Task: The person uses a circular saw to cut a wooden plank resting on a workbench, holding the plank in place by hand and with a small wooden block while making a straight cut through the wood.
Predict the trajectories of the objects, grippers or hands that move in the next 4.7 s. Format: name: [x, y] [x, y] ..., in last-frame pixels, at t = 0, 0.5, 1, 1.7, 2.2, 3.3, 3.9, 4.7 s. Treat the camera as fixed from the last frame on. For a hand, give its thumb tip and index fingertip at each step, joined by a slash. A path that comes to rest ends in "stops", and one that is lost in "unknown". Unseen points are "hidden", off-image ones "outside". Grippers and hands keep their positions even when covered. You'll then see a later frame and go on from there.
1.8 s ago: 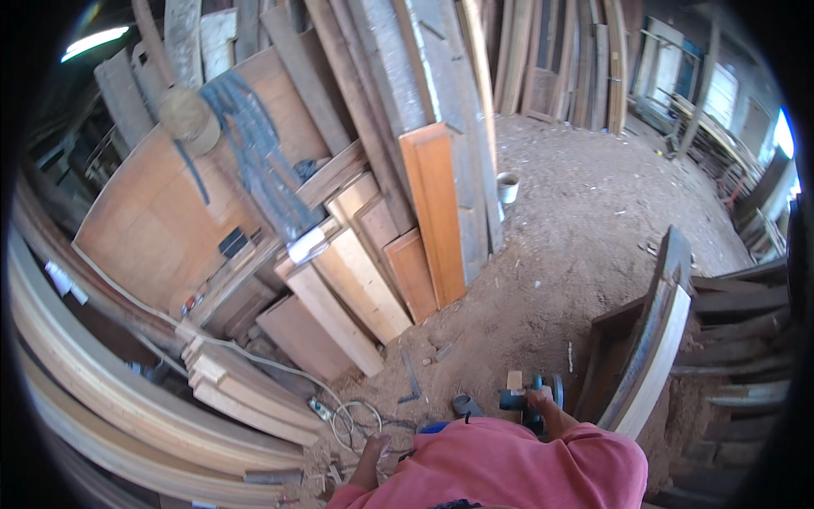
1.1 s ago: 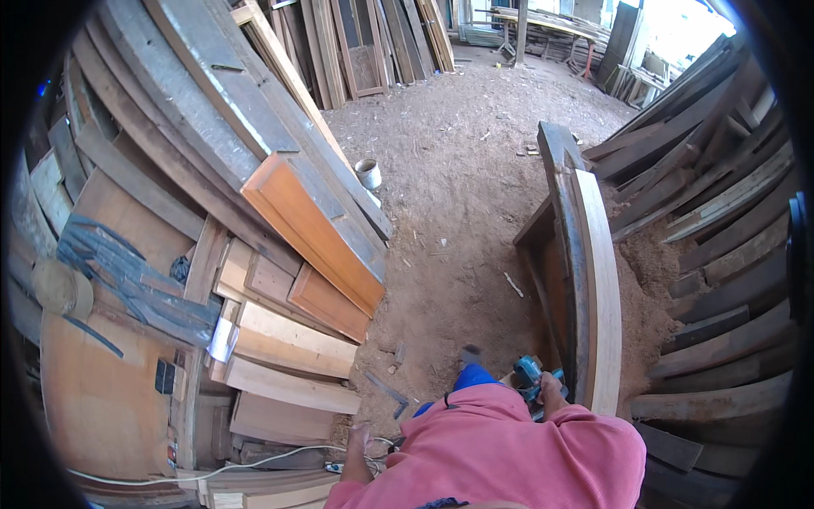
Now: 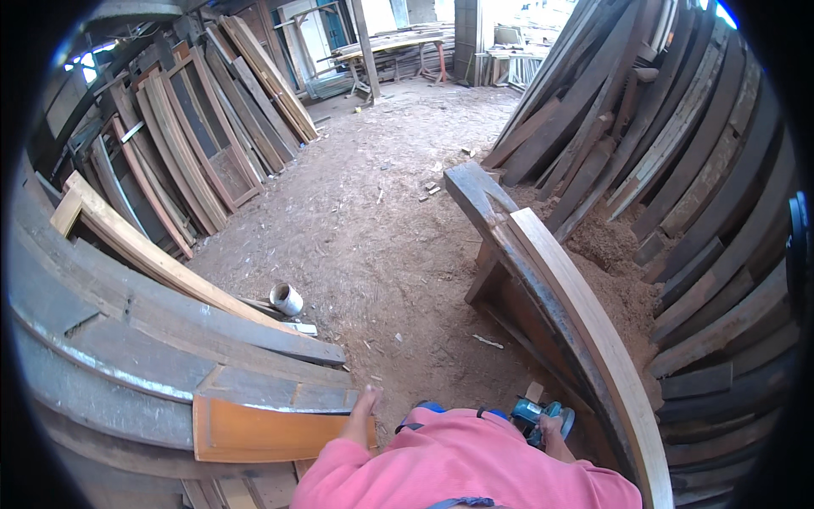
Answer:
teal circular saw with wooden guide: [535, 417] [529, 436] [525, 464] [524, 443] [522, 432] [477, 493] [475, 508] outside
long pale wooden plank: [607, 344] [607, 344] [616, 342] [596, 328] [609, 350] [643, 431] [654, 471] [666, 504]
left hand: [379, 389]/[375, 395] [472, 341]/[466, 324] [542, 309]/[560, 284] [535, 310]/[570, 298] [523, 306]/[557, 295] [570, 386]/[597, 367] [598, 448]/[625, 437] [633, 502]/[650, 494]
right hand: [540, 418]/[542, 420] [524, 438]/[526, 445] [521, 466]/[516, 468] [517, 444]/[517, 446] [517, 428]/[518, 440] [476, 488]/[470, 490] [482, 498]/[467, 505] outside

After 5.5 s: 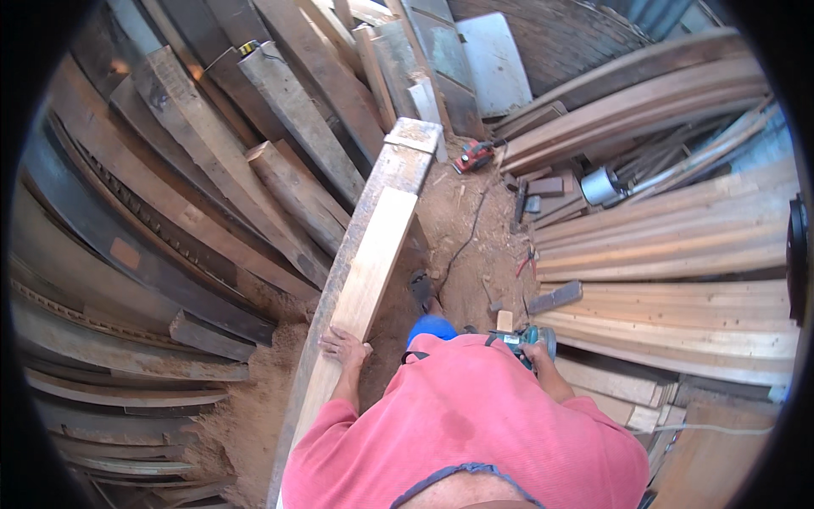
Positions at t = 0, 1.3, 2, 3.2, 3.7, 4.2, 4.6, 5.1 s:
teal circular saw with wooden guide: [524, 342] [475, 175] [499, 149] [406, 159] [420, 181] [424, 182] stops
long pale wooden plank: [338, 344] [336, 381] [339, 359] [353, 312] stops
left hand: [366, 348]/[328, 328] [385, 313]/[344, 318] [422, 259]/[385, 261] [420, 231]/[405, 246] [438, 219]/[432, 230] [439, 217]/[440, 225] stops
right hand: [518, 346]/[522, 349] [481, 190]/[485, 189] [501, 141]/[504, 144] [423, 144]/[412, 147] [430, 154]/[420, 164] [432, 155]/[421, 163] [442, 159]/[431, 164] [435, 156]/[422, 165]

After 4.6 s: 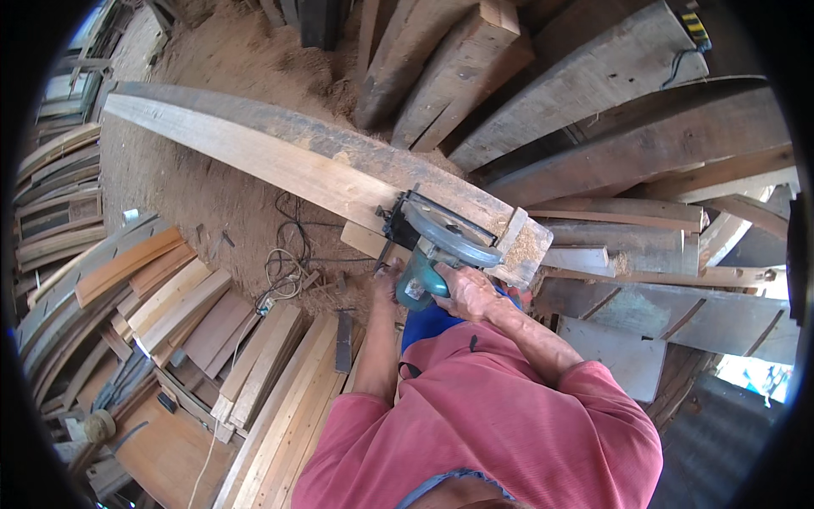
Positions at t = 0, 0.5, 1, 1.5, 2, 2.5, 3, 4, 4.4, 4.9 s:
teal circular saw with wooden guide: [430, 252] [433, 253] [441, 250] [431, 257] [428, 260] [438, 256] [445, 248] [446, 248] [439, 246] [432, 243]
left hand: [397, 257]/[396, 262] [400, 256]/[399, 259] [410, 251]/[405, 250] [392, 267]/[392, 275] [383, 271]/[388, 279] [404, 263]/[401, 266] [414, 254]/[408, 258] [413, 252]/[409, 256] [407, 247]/[406, 252] [401, 246]/[395, 249]
right hand: [439, 296]/[440, 276] [442, 289]/[440, 265] [451, 279]/[447, 260] [443, 293]/[441, 268] [445, 301]/[439, 275] [448, 289]/[447, 261] [454, 281]/[450, 265] [455, 280]/[449, 265] [450, 276]/[442, 259] [443, 274]/[433, 257]

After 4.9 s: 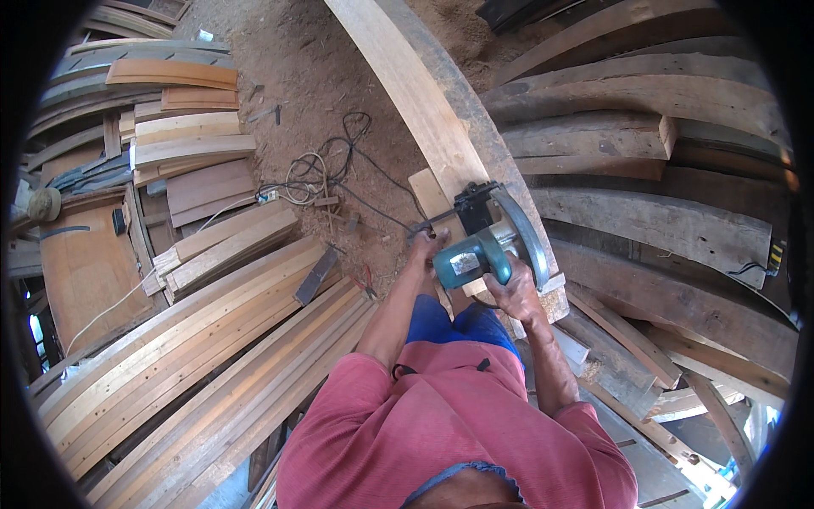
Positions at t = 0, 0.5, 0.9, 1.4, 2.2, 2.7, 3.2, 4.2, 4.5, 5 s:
teal circular saw with wooden guide: [483, 247] [486, 257] [492, 287] [488, 275] [479, 243] [478, 234] [469, 228] [495, 312] [496, 312] [501, 313]
left hand: [447, 230]/[437, 229] [451, 242]/[440, 240] [456, 269]/[451, 267] [452, 256]/[449, 255] [442, 229]/[434, 230] [441, 220]/[435, 219] [435, 212]/[430, 212] [456, 283]/[457, 287] stops
right hand: [489, 278]/[489, 259] [495, 291]/[496, 274] [498, 324]/[502, 309] [494, 313]/[500, 297] [486, 275]/[489, 262] [482, 263]/[485, 248] [476, 257]/[482, 238] [497, 354]/[508, 340] [495, 357]/[505, 341] [505, 358]/[515, 342]

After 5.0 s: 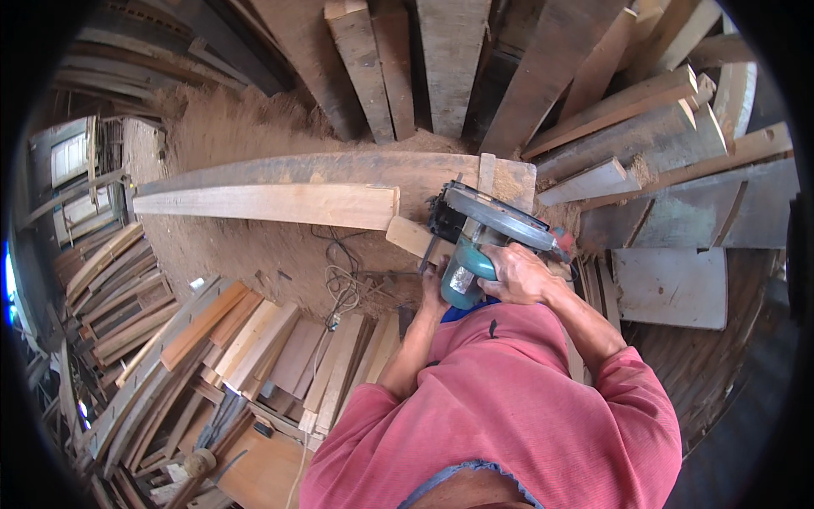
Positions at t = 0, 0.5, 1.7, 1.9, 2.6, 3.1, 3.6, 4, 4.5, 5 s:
teal circular saw with wooden guide: [474, 244] [431, 237] [395, 220] [395, 218] [381, 217] [372, 215] [363, 215] [356, 214] [347, 212] [340, 211]
left hand: [441, 257]/[447, 256] [412, 251]/[413, 251] [382, 233]/[387, 233] [388, 231]/[391, 234] [375, 229]/[375, 226] [366, 229]/[368, 225] [358, 227]/[361, 224] [351, 227]/[354, 222] [342, 226]/[347, 223] [337, 224]/[340, 221]
right hand: [486, 283]/[485, 261] [439, 269]/[437, 251] [397, 242]/[390, 231] [388, 242]/[381, 232] [375, 239]/[376, 229] [366, 237]/[364, 228] [355, 236]/[353, 226] [346, 235]/[344, 225] [339, 232]/[338, 223] [330, 230]/[328, 221]

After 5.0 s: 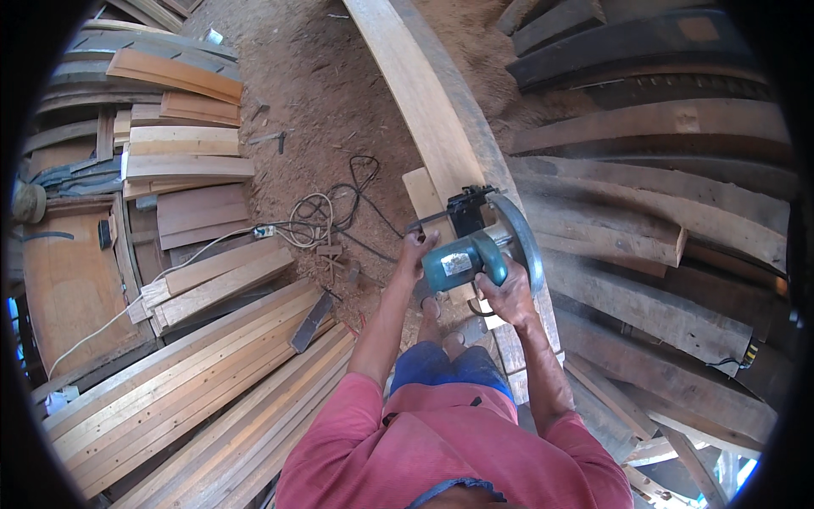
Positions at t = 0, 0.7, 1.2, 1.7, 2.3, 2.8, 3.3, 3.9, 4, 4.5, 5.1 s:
teal circular saw with wooden guide: [476, 249] [470, 232] [468, 223] [466, 213] [466, 206] [466, 196] [466, 188] [467, 181] [468, 178] [465, 174] [461, 164]
left hand: [438, 232]/[435, 226] [429, 230]/[428, 224] [443, 248]/[442, 241] [438, 240]/[439, 233] [441, 233]/[440, 226] [441, 226]/[439, 216] [441, 216]/[440, 209] [441, 206]/[440, 201] [438, 204]/[438, 198] [438, 205]/[439, 197] [434, 197]/[435, 189]
right hand: [480, 277]/[483, 264] [474, 255]/[476, 243] [473, 244]/[475, 232] [470, 229]/[473, 220] [472, 218]/[473, 210] [472, 207]/[472, 198] [471, 197]/[471, 190] [474, 186]/[476, 183] [473, 183]/[476, 182] [472, 173]/[472, 165] [468, 162]/[469, 156]

